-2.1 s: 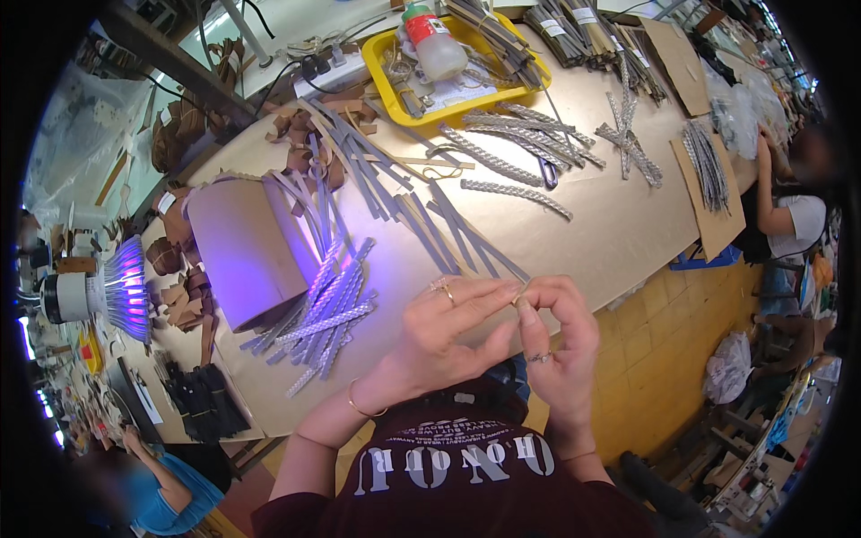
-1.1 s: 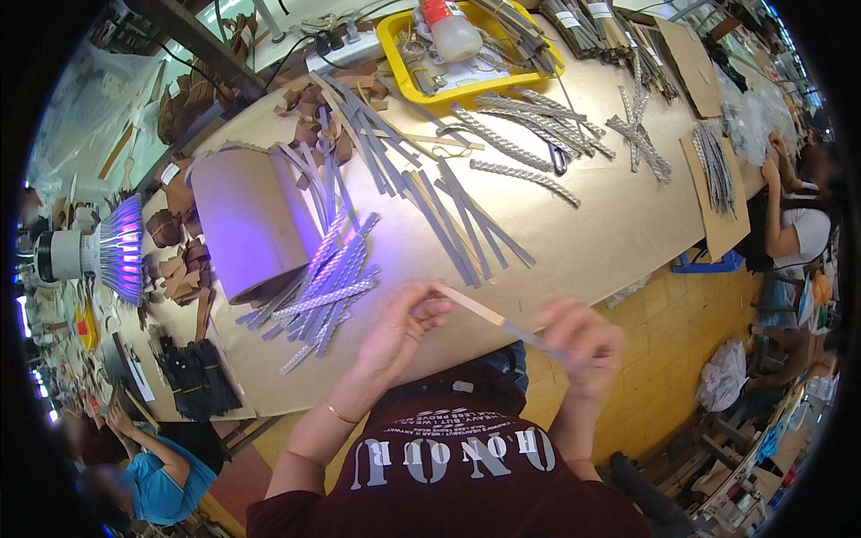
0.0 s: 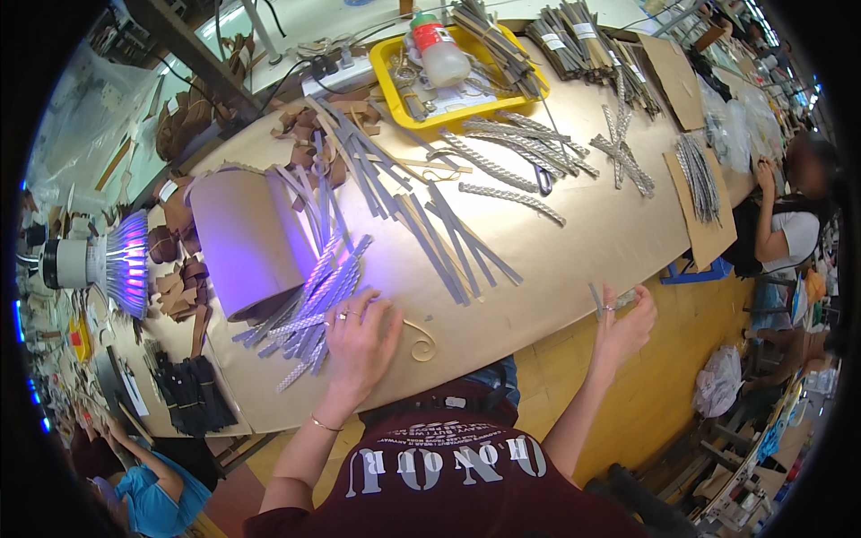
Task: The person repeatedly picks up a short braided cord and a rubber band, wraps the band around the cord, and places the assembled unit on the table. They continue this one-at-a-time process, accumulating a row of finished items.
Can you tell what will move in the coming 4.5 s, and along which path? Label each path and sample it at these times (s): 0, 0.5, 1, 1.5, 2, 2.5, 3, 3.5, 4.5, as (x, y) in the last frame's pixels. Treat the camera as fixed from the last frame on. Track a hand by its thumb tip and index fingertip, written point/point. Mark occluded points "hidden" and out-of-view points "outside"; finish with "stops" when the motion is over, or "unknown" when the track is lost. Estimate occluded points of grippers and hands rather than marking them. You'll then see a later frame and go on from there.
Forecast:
flat grey strip: (480, 245) (483, 229) (475, 229) (463, 240) (491, 301) (497, 292) (496, 284) (492, 286) (491, 279)
left hand: (392, 313)/(386, 305) (446, 308)/(450, 297) (450, 267)/(455, 254) (464, 262)/(458, 229) (473, 285)/(489, 253) (477, 291)/(493, 259) (477, 286)/(493, 249) stops
right hand: (612, 283)/(645, 289) (507, 269)/(512, 274) (500, 273)/(511, 276) (508, 305)/(510, 303) (501, 316)/(499, 311) (498, 302)/(499, 297) (495, 299)/(495, 293) (492, 299)/(496, 291) (492, 290)/(493, 287)

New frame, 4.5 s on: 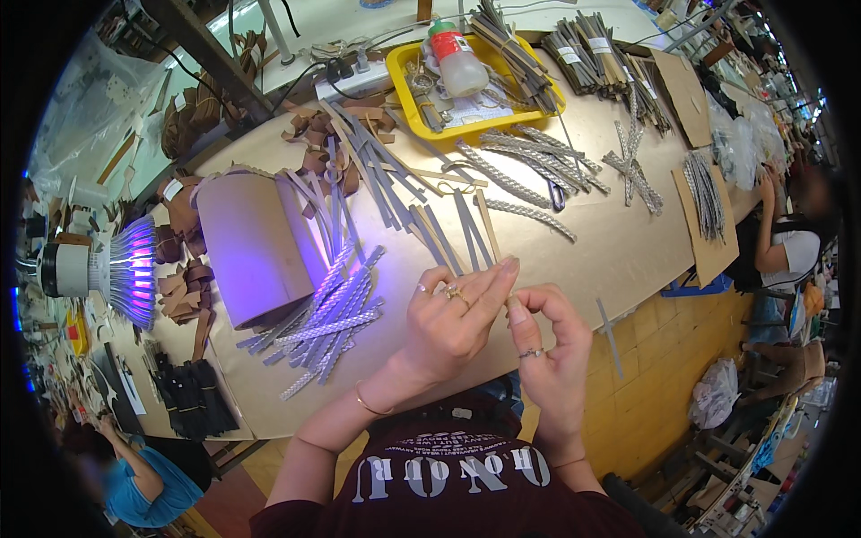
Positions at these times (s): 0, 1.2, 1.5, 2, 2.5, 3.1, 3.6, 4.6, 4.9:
flat grey strip: (510, 299) (483, 311) (470, 319) (472, 307) (476, 299) (472, 295) (467, 322) (487, 318) (562, 343)
curly tan backing paper: hidden hidden hidden hidden hidden hidden (453, 317) (480, 292) (465, 266)
left hand: (491, 298)/(509, 263) (466, 325)/(470, 307) (447, 331)/(448, 318) (449, 348)/(458, 324) (454, 347)/(462, 320) (451, 340)/(457, 316) (430, 323)/(438, 310) (448, 282)/(461, 296) (401, 260)/(412, 267)
right hand: (508, 309)/(509, 305) (497, 313)/(499, 306) (475, 337)/(476, 331) (474, 342)/(475, 336) (479, 336)/(481, 335) (470, 336)/(473, 329) (476, 344)/(477, 338) (523, 321)/(518, 309) (618, 306)/(615, 292)

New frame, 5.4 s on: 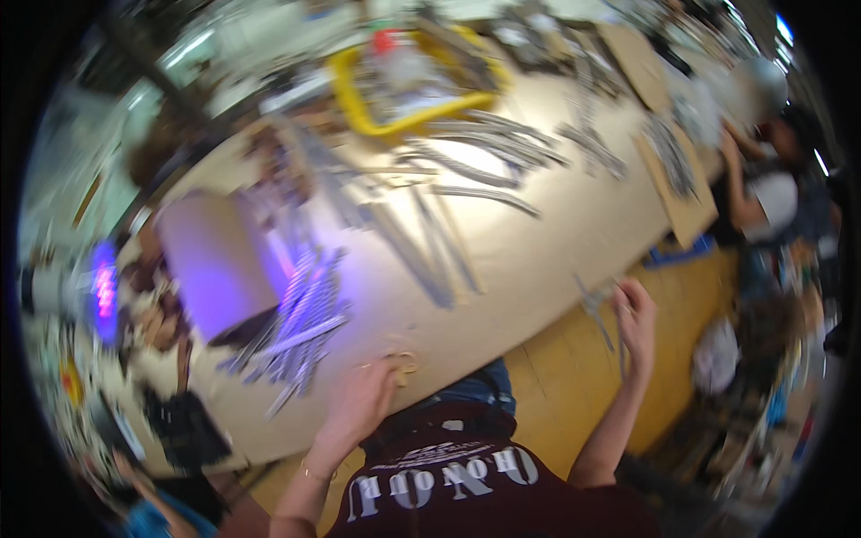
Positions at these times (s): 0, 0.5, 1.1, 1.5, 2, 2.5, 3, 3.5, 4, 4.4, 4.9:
flat grey strip: (622, 336) (604, 292) (606, 306) stops
flat grey strip: (433, 246) (433, 246) (433, 246) (414, 238) (385, 226) (407, 265) (446, 297) stops
curly tan backing paper: (402, 366) (397, 372) (382, 353) stops
left hand: (396, 379)/(395, 369) (387, 377)/(386, 371) (352, 369)/(346, 370) (369, 353)/(366, 349) (335, 256)/(328, 226) (375, 274)/(377, 255) (424, 307)/(439, 288) stops
right hand: (617, 293)/(615, 292) (590, 272)/(602, 273) (535, 248)/(545, 247) (413, 215)/(423, 223) (385, 243)/(388, 241) (431, 289)/(433, 277) (456, 315)/(450, 302) (452, 307)/(449, 302) stops

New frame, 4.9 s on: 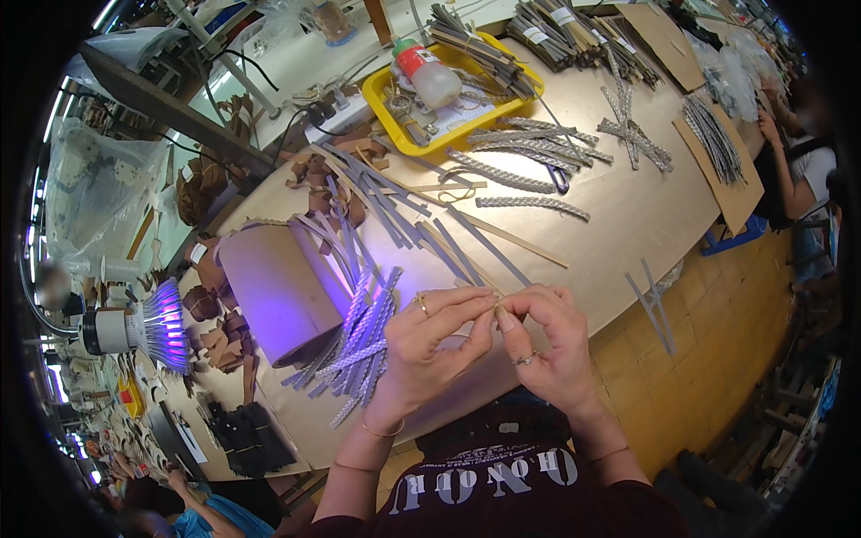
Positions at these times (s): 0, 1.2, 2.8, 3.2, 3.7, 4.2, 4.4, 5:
flat grey strip: (496, 304) (744, 328) (666, 273) (677, 283) stops
flat grey strip with tan underside: (513, 239) (513, 239) (513, 239) (513, 239) (499, 239) (506, 282) (498, 293) (501, 296)
curly tan backing paper: hidden (392, 278) (426, 346) (430, 358) stops
left hand: (481, 315)/(488, 298) (350, 253)/(364, 245) (435, 363)/(430, 361) (422, 353)/(412, 354) (494, 334)/(495, 314) (484, 292)/(493, 275) (491, 308)/(508, 290) (487, 318)/(508, 297)
right hand: (500, 320)/(501, 316) (748, 332)/(746, 311) (672, 259)/(685, 259) (530, 290)/(540, 279) (544, 276)/(550, 277) (523, 290)/(521, 281) (526, 297)/(514, 304) (529, 316)/(518, 310)

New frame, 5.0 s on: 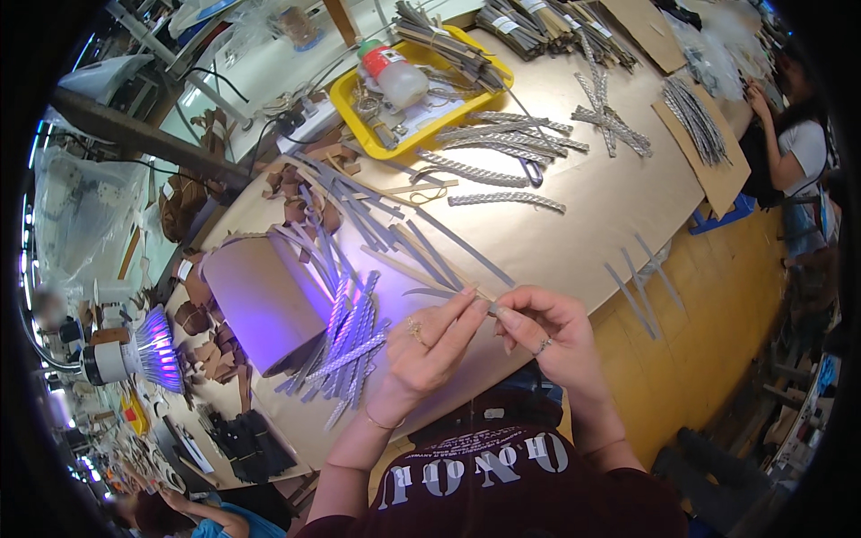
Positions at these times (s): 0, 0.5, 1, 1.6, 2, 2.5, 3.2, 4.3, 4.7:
flat grey strip with tan underside: (471, 300) (467, 301) (383, 329) (435, 304) (504, 356) (596, 298) (602, 306) stops
flat grey strip: (465, 246) (465, 246) (465, 246) (465, 246) (465, 246) (465, 246) (457, 247) (480, 324) (482, 333)
curly tan backing paper: hidden hidden (453, 338) (466, 332) (493, 347) (464, 342) hidden hidden hidden
left hand: (462, 319)/(479, 299) (471, 319)/(483, 301) (224, 317)/(239, 287) (398, 339)/(364, 306) (464, 367)/(486, 336) (507, 379)/(512, 344) (466, 366)/(463, 353) (463, 338)/(466, 323) (451, 333)/(455, 323)
right hand: (502, 317)/(490, 311) (500, 317)/(493, 318) (483, 346)/(482, 340) (474, 335)/(488, 308) (508, 367)/(501, 349) (590, 285)/(605, 312) (500, 278)/(513, 273) (482, 332)/(477, 322) (492, 335)/(482, 334)

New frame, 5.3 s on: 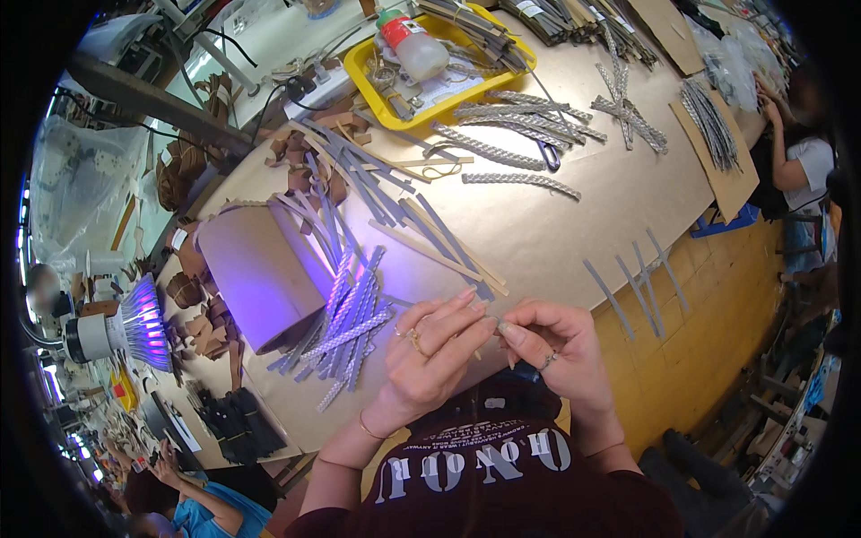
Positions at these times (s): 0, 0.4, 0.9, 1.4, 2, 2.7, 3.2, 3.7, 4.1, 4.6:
flat grey strip: (496, 328) (493, 323) (487, 308) (483, 299) (421, 298) (284, 275) (314, 203) (493, 346) (622, 318) (598, 308)
curly tan backing paper: hidden hidden hidden hidden (466, 314) (418, 326) (410, 335) (482, 335) (495, 317) (536, 283)
left hand: (469, 334)/(486, 321) (478, 328)/(486, 315) (478, 318)/(479, 304) (477, 313)/(482, 295) (408, 284)/(421, 280) (223, 253)/(227, 243) (263, 344)/(271, 249) (462, 356)/(470, 324) (494, 348)/(505, 322) (528, 321)/(535, 287)
right hand: (506, 332)/(494, 329) (504, 330)/(493, 329) (499, 320)/(494, 310) (497, 313)/(494, 302) (489, 329)/(487, 321) (442, 378)/(451, 357) (414, 375)/(430, 352) (478, 361)/(486, 341) (585, 298)/(594, 293) (576, 281)/(596, 289)

